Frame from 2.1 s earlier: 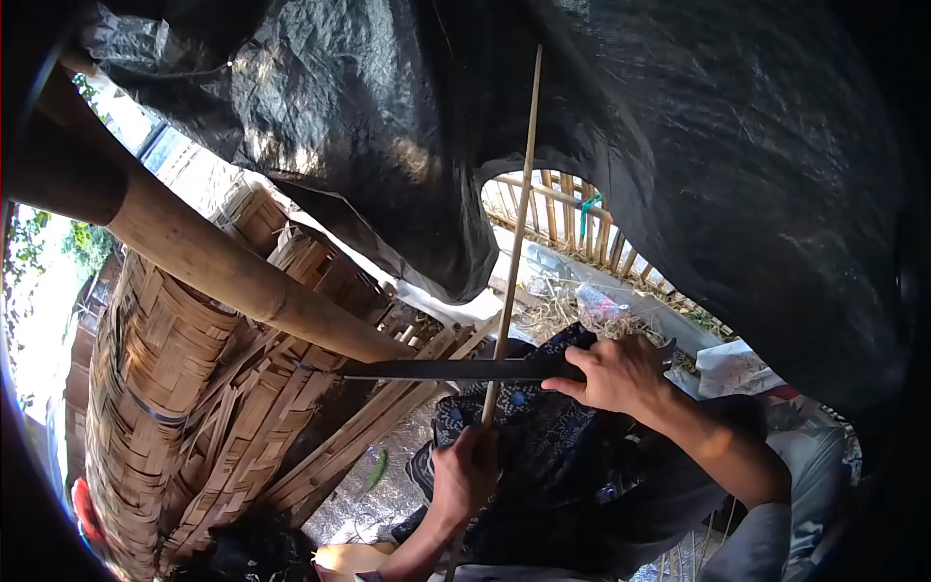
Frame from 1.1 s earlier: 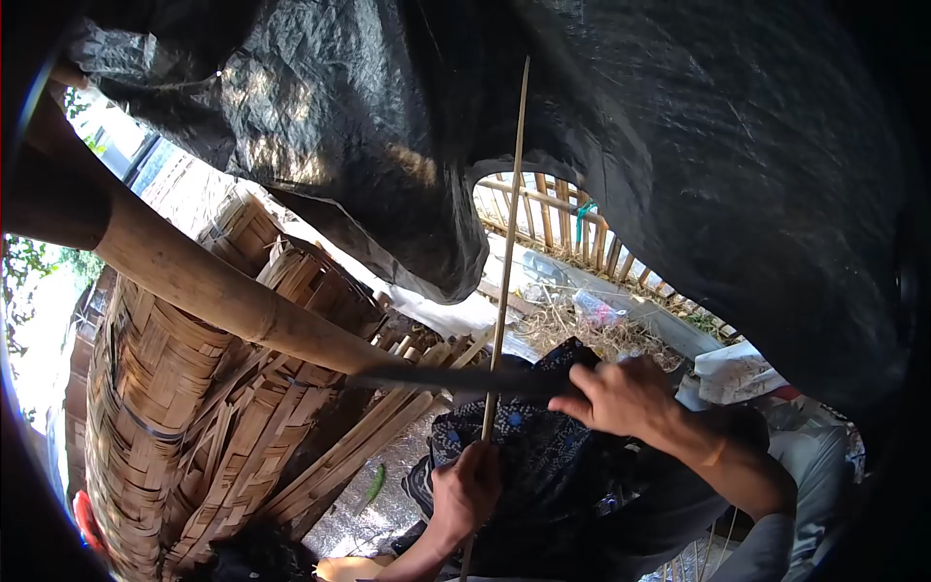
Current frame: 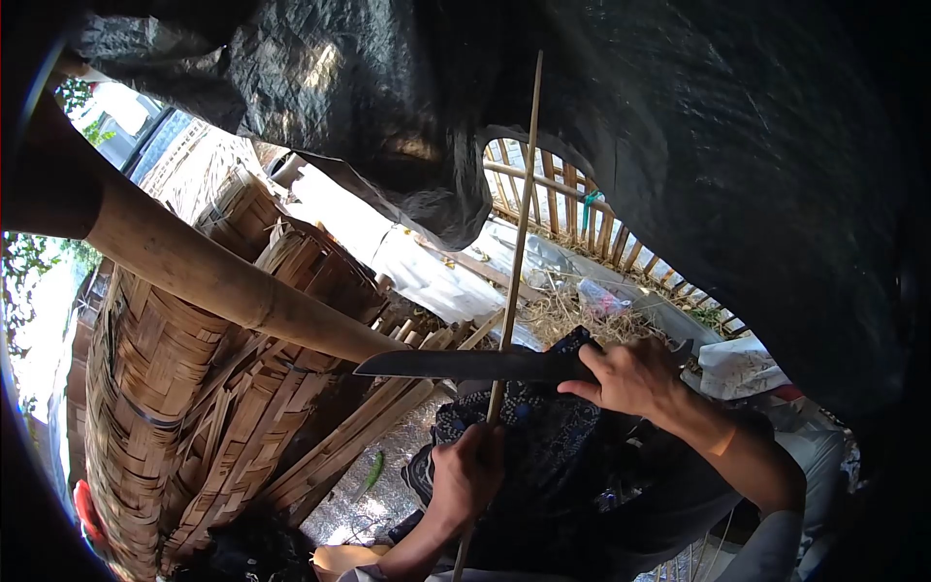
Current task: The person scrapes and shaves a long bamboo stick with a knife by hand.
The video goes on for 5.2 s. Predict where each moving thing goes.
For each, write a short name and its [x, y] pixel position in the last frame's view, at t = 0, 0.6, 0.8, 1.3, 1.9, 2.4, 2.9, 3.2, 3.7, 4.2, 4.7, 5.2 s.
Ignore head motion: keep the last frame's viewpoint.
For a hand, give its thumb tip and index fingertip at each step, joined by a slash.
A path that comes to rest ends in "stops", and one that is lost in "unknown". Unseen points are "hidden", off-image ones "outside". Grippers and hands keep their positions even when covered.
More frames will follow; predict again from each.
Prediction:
long thin bamboo stick: [511, 308] [516, 306] [514, 309] [519, 316] [522, 310] [519, 309] [519, 301] [519, 304] [526, 301] [530, 284] [523, 291] [516, 288]
large dark-bladed knife: [515, 365] [516, 379] [512, 377] [524, 329] [508, 392] [515, 373] [506, 394] [521, 332] [526, 343] [559, 306] [535, 329] [534, 337]
right hand: [561, 392]/[603, 367] [559, 395]/[600, 365] [553, 404]/[594, 380] [565, 355]/[595, 333] [553, 410]/[590, 377] [564, 394]/[592, 364] [554, 407]/[589, 375] [562, 365]/[600, 346] [573, 374]/[606, 347] [601, 335]/[630, 319] [576, 364]/[600, 332] [572, 368]/[599, 332]

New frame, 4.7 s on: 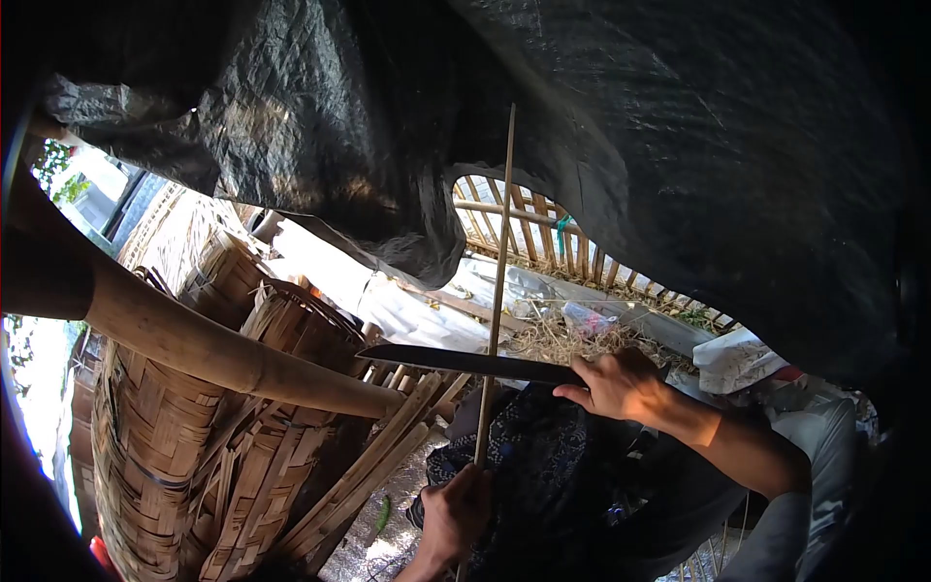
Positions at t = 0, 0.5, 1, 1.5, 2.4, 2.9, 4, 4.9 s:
large dark-bladed knife: [512, 368] [513, 375] [501, 390] [503, 419] [499, 445] [514, 392] [519, 379] [532, 353]
left hand: [489, 475]/[486, 473] [481, 474]/[479, 471] [482, 473]/[480, 475] [485, 469]/[484, 470] [487, 465]/[482, 466] [485, 464]/[484, 468] [499, 469]/[493, 464] [510, 472]/[499, 467]
right hand: [555, 397]/[578, 362] [554, 400]/[577, 361] [547, 414]/[581, 389] [553, 436]/[586, 404] [541, 445]/[580, 414] [565, 405]/[595, 382] [575, 400]/[599, 375] [587, 378]/[614, 360]

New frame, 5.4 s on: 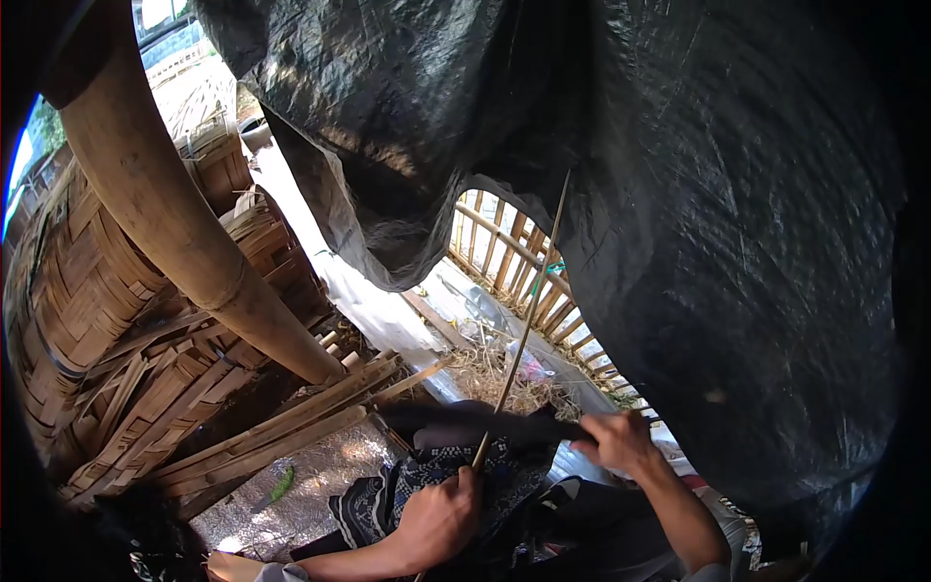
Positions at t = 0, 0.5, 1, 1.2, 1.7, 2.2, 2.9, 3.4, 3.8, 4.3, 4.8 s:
long thin bamboo stick: [515, 364] [512, 353] [485, 363] [483, 325] [421, 371] [505, 358] [525, 374] [540, 373] [534, 370] [542, 384] [524, 379]
large dark-bladed knife: [516, 426] [536, 384] [507, 417] [522, 406] [564, 379] [576, 382] [613, 419] [500, 467] [499, 496] [562, 379] [485, 489]
left hand: [469, 495]/[463, 481] [467, 497]/[461, 478] [425, 493]/[413, 502] [392, 532]/[379, 536] [373, 507]/[367, 501] [434, 508]/[443, 501] [473, 492]/[476, 494] [494, 482]/[499, 492] [487, 499]/[486, 493] [495, 494]/[494, 509] [474, 495]/[470, 494]
right hand: [565, 445]/[586, 429] [592, 424]/[609, 414] [548, 476]/[568, 457] [567, 476]/[585, 463] [591, 469]/[596, 470] [580, 491]/[570, 488] [627, 429]/[579, 430] [552, 484]/[540, 471] [508, 520]/[539, 466] [567, 412]/[592, 403] [489, 514]/[525, 477]

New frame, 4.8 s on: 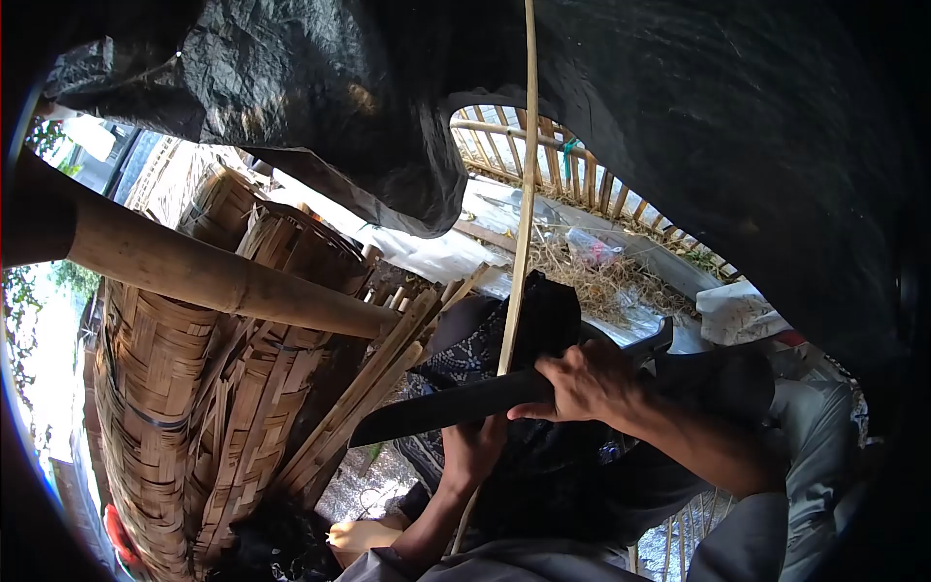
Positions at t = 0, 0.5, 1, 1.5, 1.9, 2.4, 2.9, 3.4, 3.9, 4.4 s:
long thin bamboo stick: [521, 262] [512, 265] [509, 270] [516, 251] [515, 262] [502, 282] [447, 297] [453, 295] [462, 296] [461, 293]
large dark-bladed knife: [509, 391] [516, 363] [598, 182] [522, 352] [517, 387] [503, 365] [460, 372] [462, 377] [506, 316] [507, 340]
left hand: [501, 400]/[500, 400] [495, 383]/[501, 392] [495, 401]/[503, 413] [500, 390]/[506, 401] [499, 406]/[508, 401] [486, 418]/[497, 407] [449, 388]/[462, 387] [452, 381]/[465, 370] [460, 379]/[471, 388] [456, 377]/[466, 380]
right hand: [513, 418]/[558, 370] [510, 397]/[558, 337] [597, 204]/[632, 240] [536, 375]/[572, 339] [523, 414]/[565, 372] [527, 388]/[567, 354] [482, 396]/[526, 357] [474, 398]/[526, 368] [509, 344]/[547, 329] [515, 356]/[551, 345]

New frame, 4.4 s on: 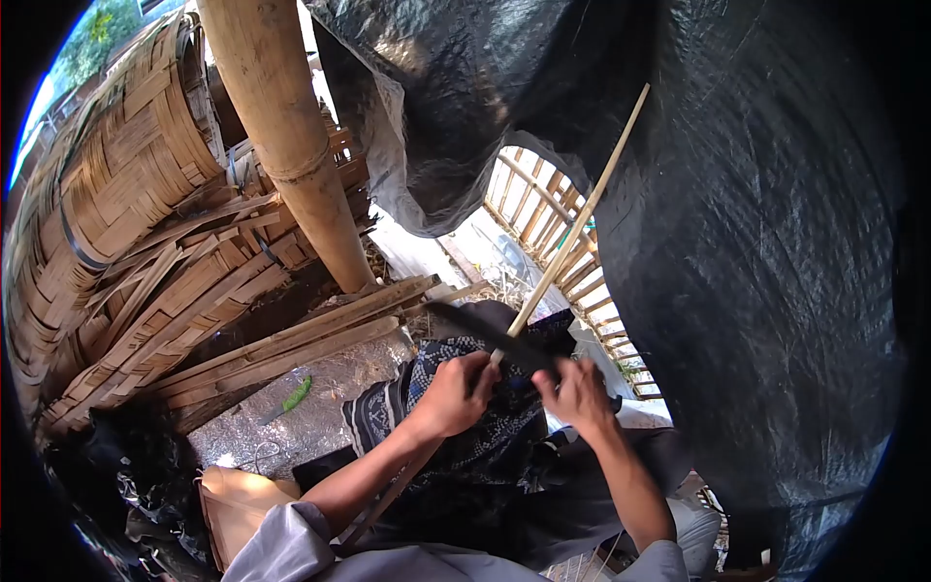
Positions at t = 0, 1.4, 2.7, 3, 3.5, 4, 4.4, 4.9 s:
long thin bamboo stick: [535, 297] [543, 294] [550, 278] [545, 282] [532, 300] [550, 287] [490, 225] [531, 276]
large dark-bladed knife: [524, 354] [498, 365] [542, 343] [531, 339] [506, 390] [520, 382] [544, 354] [560, 353]
left hand: [496, 365]/[495, 372] [497, 381]/[506, 372] [504, 378]/[510, 378] [500, 382]/[507, 382] [486, 390]/[488, 380] [501, 389]/[504, 391] [447, 333]/[446, 333] [464, 395]/[459, 381]
right hand: [533, 368]/[553, 372] [506, 389]/[543, 387] [543, 362]/[571, 366] [536, 367]/[564, 372] [530, 398]/[552, 399] [528, 402]/[555, 391] [553, 380]/[572, 369] [575, 389]/[586, 367]

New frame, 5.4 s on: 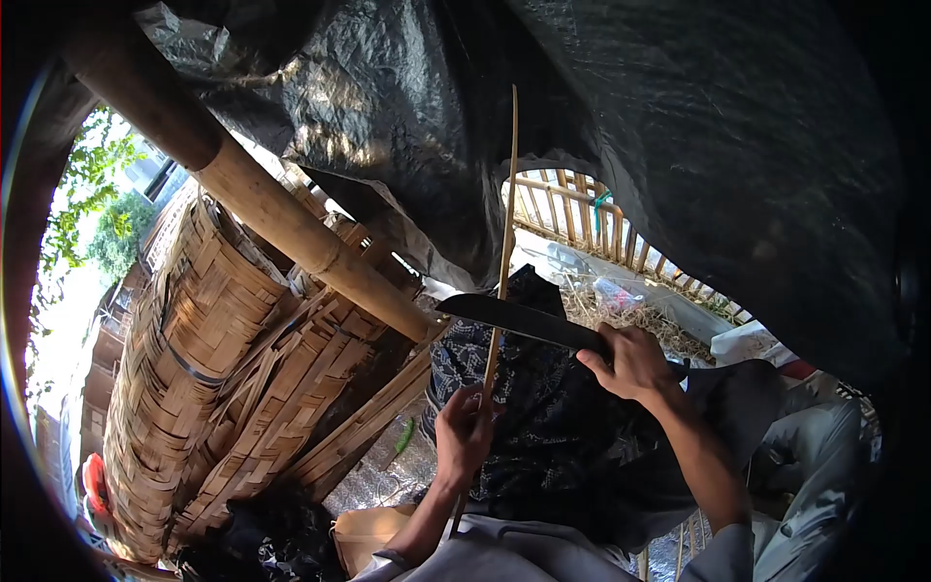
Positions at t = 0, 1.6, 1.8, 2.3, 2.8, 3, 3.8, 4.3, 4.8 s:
long thin bamboo stick: [503, 291] [537, 332] [537, 333] [530, 341] [520, 333] [522, 334] [534, 318] [544, 311] [546, 314]
large dark-bladed knife: [561, 332] [535, 359] [523, 381] [527, 363] [514, 373] [518, 370] [526, 373] [531, 368] [556, 334]
left hand: [492, 402]/[488, 390] [520, 394]/[526, 394] [517, 394]/[522, 399] [504, 409]/[508, 412] [500, 398]/[501, 398] [503, 399]/[506, 397] [498, 411]/[502, 406] [504, 408]/[504, 412] [499, 420]/[501, 424]
right hand: [576, 355]/[598, 337] [533, 377]/[564, 372] [534, 378]/[566, 378] [533, 378]/[563, 382] [521, 382]/[554, 379] [521, 385]/[556, 382] [524, 389]/[562, 385] [526, 385]/[562, 383] [543, 353]/[576, 364]

